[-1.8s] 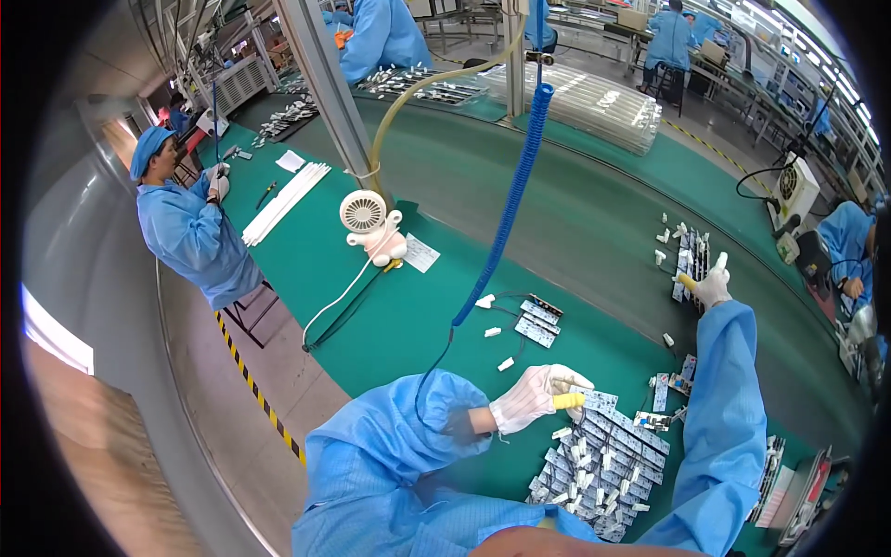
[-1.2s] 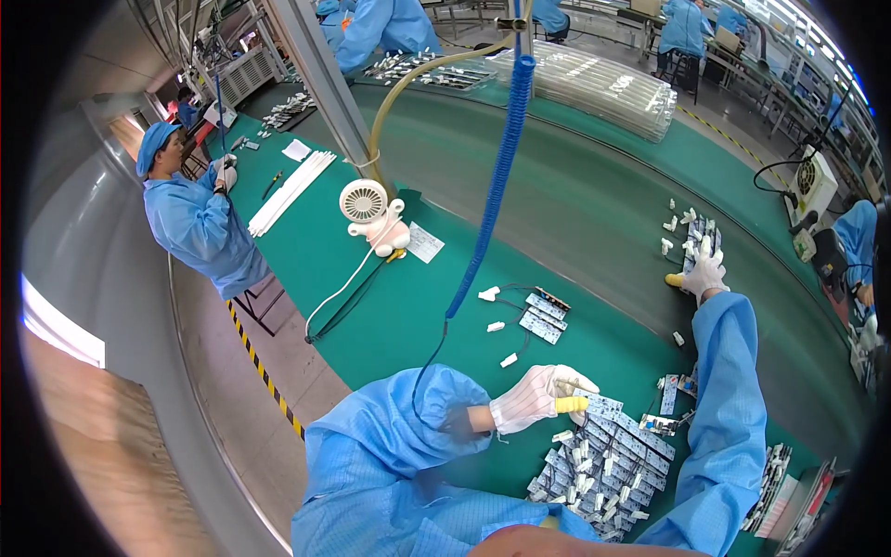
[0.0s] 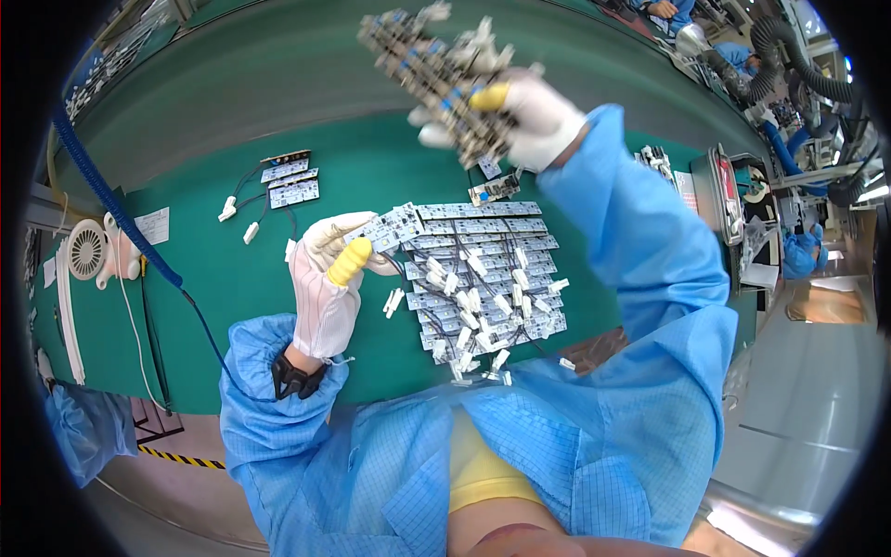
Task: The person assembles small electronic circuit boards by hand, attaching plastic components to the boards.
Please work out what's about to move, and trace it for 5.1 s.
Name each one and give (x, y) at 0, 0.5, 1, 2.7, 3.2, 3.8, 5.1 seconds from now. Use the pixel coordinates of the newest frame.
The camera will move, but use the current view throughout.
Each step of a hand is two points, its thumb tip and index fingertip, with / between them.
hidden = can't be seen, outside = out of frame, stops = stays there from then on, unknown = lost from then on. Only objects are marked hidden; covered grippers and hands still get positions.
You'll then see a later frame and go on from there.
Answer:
bundle of long circuit board strips: (439, 84) (530, 130) (549, 105) (660, 186) stops
small stack of wired circuit boards: (290, 180) (290, 180) (290, 180) (290, 180) (290, 180) (290, 180) (275, 53)
small wired LED circuit board: (386, 230) (413, 223) (498, 272) (481, 188) (482, 186) (468, 191) hidden
small wired LED circuit board with red sticker: hidden hidden hidden (572, 105) (572, 105) (572, 105) (562, 123)
left hand: (359, 241)/(364, 217) (393, 232)/(394, 211) (491, 272)/(490, 260) (459, 223)/(445, 170) (453, 222)/(434, 162) (411, 220)/(426, 190) (273, 43)/(271, 17)
right hand: (469, 101)/(434, 71) (546, 151)/(543, 114) (593, 143)/(581, 95) (519, 201)/(496, 154) (526, 206)/(497, 157) (511, 170)/(480, 174) (574, 115)/(576, 87)

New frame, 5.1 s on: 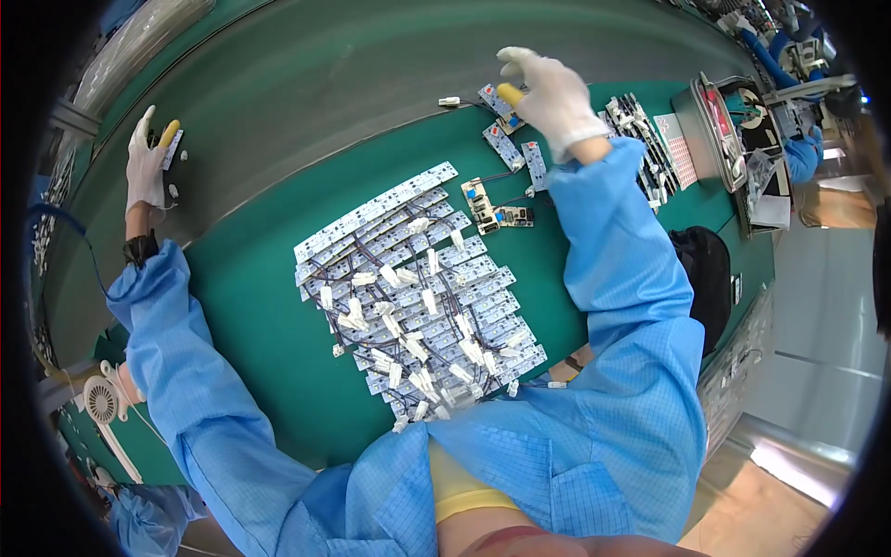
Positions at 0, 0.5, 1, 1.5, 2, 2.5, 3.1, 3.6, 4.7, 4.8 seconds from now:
small stack of wired circuit boards: (170, 148) (130, 195) stops
small wired LED circuit board with red sticker: (497, 102) (531, 95) (332, 275) (362, 298) (361, 297) (307, 284) (246, 287) (254, 291) (255, 318) (254, 323)
left hand: (167, 135)/(155, 110) (284, 255)/(248, 193) (346, 322)/(306, 247) (366, 341)/(340, 282) (360, 336)/(335, 285) (334, 308)/(281, 260) (246, 302)/(231, 261) (257, 307)/(238, 265) (256, 343)/(236, 294) (254, 348)/(234, 300)
right hand: (507, 91)/(501, 54) (537, 81)/(513, 50) (397, 301)/(387, 159) (368, 265)/(358, 161) (371, 264)/(372, 154) (383, 236)/(402, 141) (671, 127)/(677, 118) (667, 128)/(675, 115) (666, 131)/(680, 118) (675, 127)/(687, 115)

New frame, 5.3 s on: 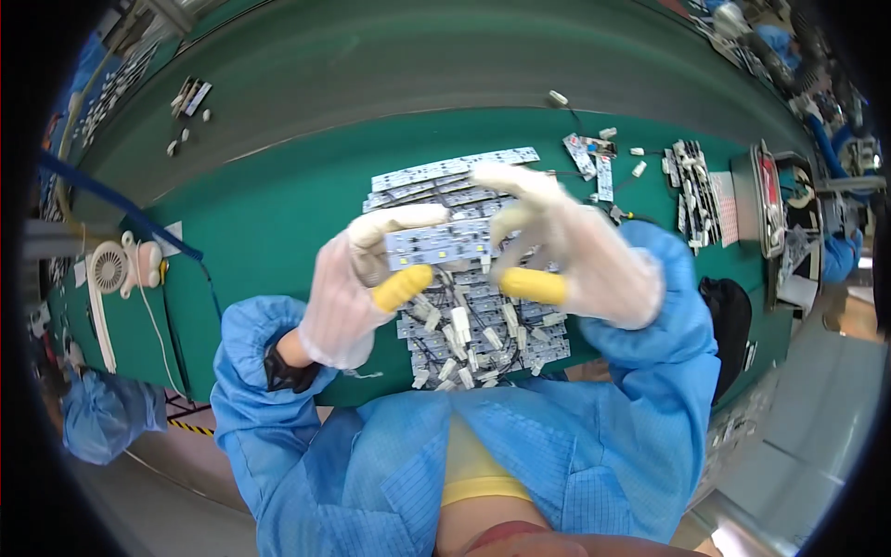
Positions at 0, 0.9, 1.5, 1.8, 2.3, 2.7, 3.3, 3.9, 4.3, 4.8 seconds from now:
small wired LED circuit board with red sticker: (439, 244) (431, 226) (423, 228) (438, 228) (282, 179) stops
small wired LED circuit board with red sticker: (604, 177) (604, 177) (604, 177) (604, 177) (604, 177) (609, 164) (447, 206) (430, 216) (420, 213) (426, 182)
left hand: (434, 276)/(433, 211) (413, 268)/(397, 202) (405, 264)/(390, 198) (371, 262)/(387, 227) (263, 190)/(261, 155) (256, 187)/(253, 150) (387, 243)/(405, 207) (430, 246)/(421, 199) (422, 237)/(416, 191) (417, 211)/(426, 190)
right hand: (516, 272)/(496, 171) (465, 244)/(449, 188) (468, 245)/(449, 184) (476, 213)/(456, 209) (623, 152)/(626, 107) (619, 186)/(635, 126) (510, 223)/(555, 92) (481, 190)/(539, 78) (467, 185)/(535, 72) (496, 164)/(589, 71)

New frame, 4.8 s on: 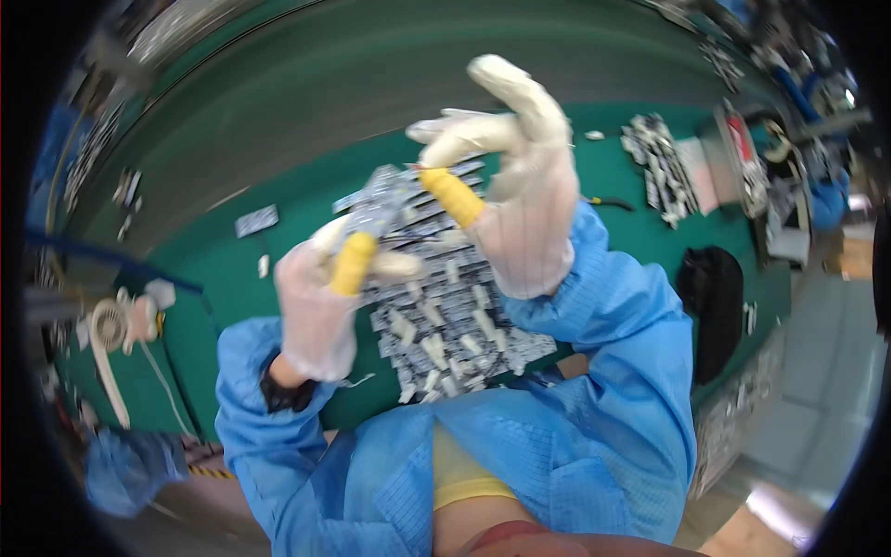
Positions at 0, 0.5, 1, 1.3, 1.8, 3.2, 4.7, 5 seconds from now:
small wired LED circuit board with red sticker: (373, 206) (243, 232) (248, 243) (256, 249) (423, 271) (386, 244) (250, 227) (250, 227)
small wired LED circuit board with red sticker: (547, 136) (547, 136) (547, 136) (547, 136) (547, 136) (547, 136) (565, 118) (520, 114)
small wired LED circuit board with red sticker: (529, 149) (529, 149) (529, 149) (529, 149) (529, 149) (529, 149) (546, 144) (502, 191)
left hand: (365, 237)/(374, 214) (247, 261)/(263, 243) (255, 257)/(269, 238) (255, 260)/(267, 236) (399, 320)/(395, 269) (367, 282)/(331, 223) (242, 227)/(245, 198) (411, 254)/(415, 198)
right hand: (425, 178)/(494, 65) (701, 132)/(709, 119) (693, 137)/(692, 122) (706, 139)/(706, 124) (450, 276)/(412, 210) (414, 253)/(397, 193) (568, 125)/(574, 73) (535, 113)/(553, 49)

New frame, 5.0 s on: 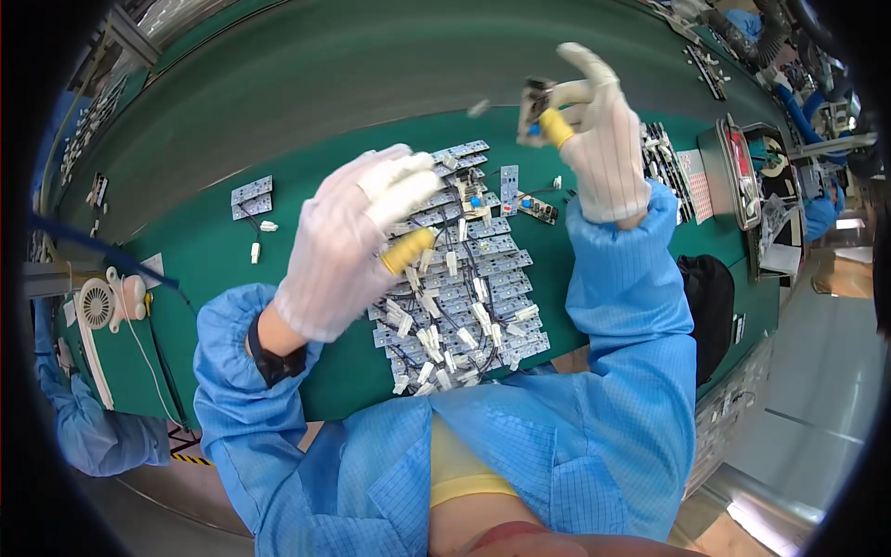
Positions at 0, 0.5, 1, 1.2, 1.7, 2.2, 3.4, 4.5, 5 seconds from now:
small wired LED circuit board with red sticker: (535, 111) (393, 200) (373, 212) (374, 215) (358, 196) (369, 201) (286, 220) (390, 214) (389, 218)
left hand: (418, 240)/(429, 184) (386, 222)/(399, 172) (372, 256)/(350, 169) (393, 254)/(362, 189) (380, 230)/(336, 161) (385, 239)/(352, 165) (287, 234)/(273, 192) (383, 260)/(369, 199) (379, 268)/(369, 199)
right hand: (549, 112)/(572, 53) (471, 204)/(476, 96) (424, 207)/(507, 58) (403, 204)/(469, 73) (404, 189)/(454, 75) (393, 197)/(430, 109) (701, 153)/(701, 144) (432, 219)/(417, 164) (435, 231)/(418, 172)

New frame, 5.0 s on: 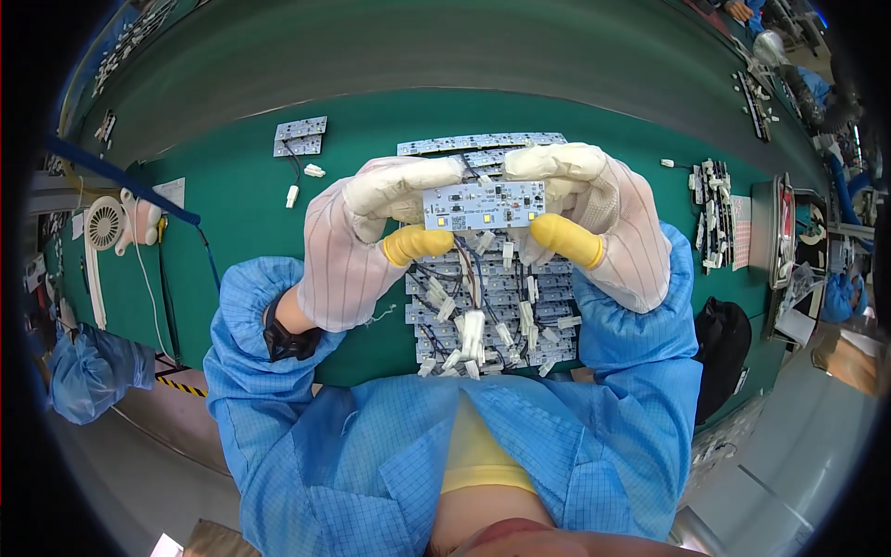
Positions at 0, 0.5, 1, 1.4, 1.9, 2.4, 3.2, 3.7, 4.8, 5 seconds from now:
small wired LED circuit board with red sticker: (483, 205) (477, 211) (481, 203) (472, 195) (290, 150) (295, 150) (307, 150) stops
small wired LED circuit board with red sticker: (577, 190) (577, 190) (577, 190) (577, 190) (577, 190) (587, 234) (446, 206) (455, 208) (460, 200) (471, 197)
left hand: (451, 255)/(452, 174) (449, 252)/(440, 176) (452, 247)/(444, 170) (419, 222)/(419, 181) (279, 125)/(292, 98) (415, 193)/(406, 97) (453, 239)/(438, 177) (459, 243)/(448, 178) (470, 226)/(451, 165) (478, 220)/(462, 161)
right hand: (528, 231)/(515, 159) (521, 240)/(515, 162) (529, 235)/(515, 161) (525, 198)/(503, 178) (640, 140)/(639, 98) (571, 203)/(564, 86) (534, 199)/(561, 100) (521, 203)/(507, 156) (519, 215)/(512, 179) (545, 183)/(602, 101)

